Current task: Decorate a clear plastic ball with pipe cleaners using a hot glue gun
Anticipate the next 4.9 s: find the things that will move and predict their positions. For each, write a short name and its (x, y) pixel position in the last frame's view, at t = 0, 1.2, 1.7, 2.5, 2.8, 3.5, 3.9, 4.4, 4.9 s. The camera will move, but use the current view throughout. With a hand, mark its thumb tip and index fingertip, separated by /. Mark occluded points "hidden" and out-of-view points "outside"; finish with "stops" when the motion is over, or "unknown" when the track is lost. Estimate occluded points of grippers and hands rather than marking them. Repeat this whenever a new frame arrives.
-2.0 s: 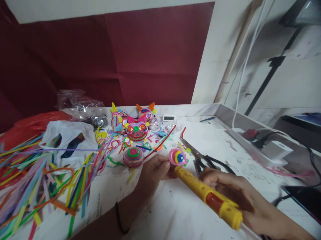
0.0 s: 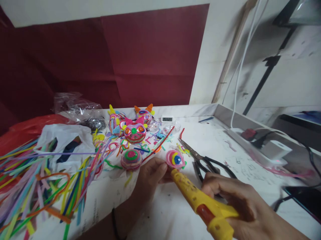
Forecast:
yellow hot glue gun: (203, 203) (207, 211) (203, 216) (197, 223) stops
plastic ball with pink, yellow and blue pipe cleaner rings: (175, 160) (172, 158) (164, 155) (162, 156) (164, 158) (166, 162) stops
left hand: (169, 165)/(168, 170) (166, 160)/(164, 167) (160, 156)/(158, 162) (156, 156)/(154, 159) (159, 159)/(158, 163) (162, 163)/(160, 167) stops
right hand: (210, 220)/(205, 207) (219, 232)/(207, 204) unknown

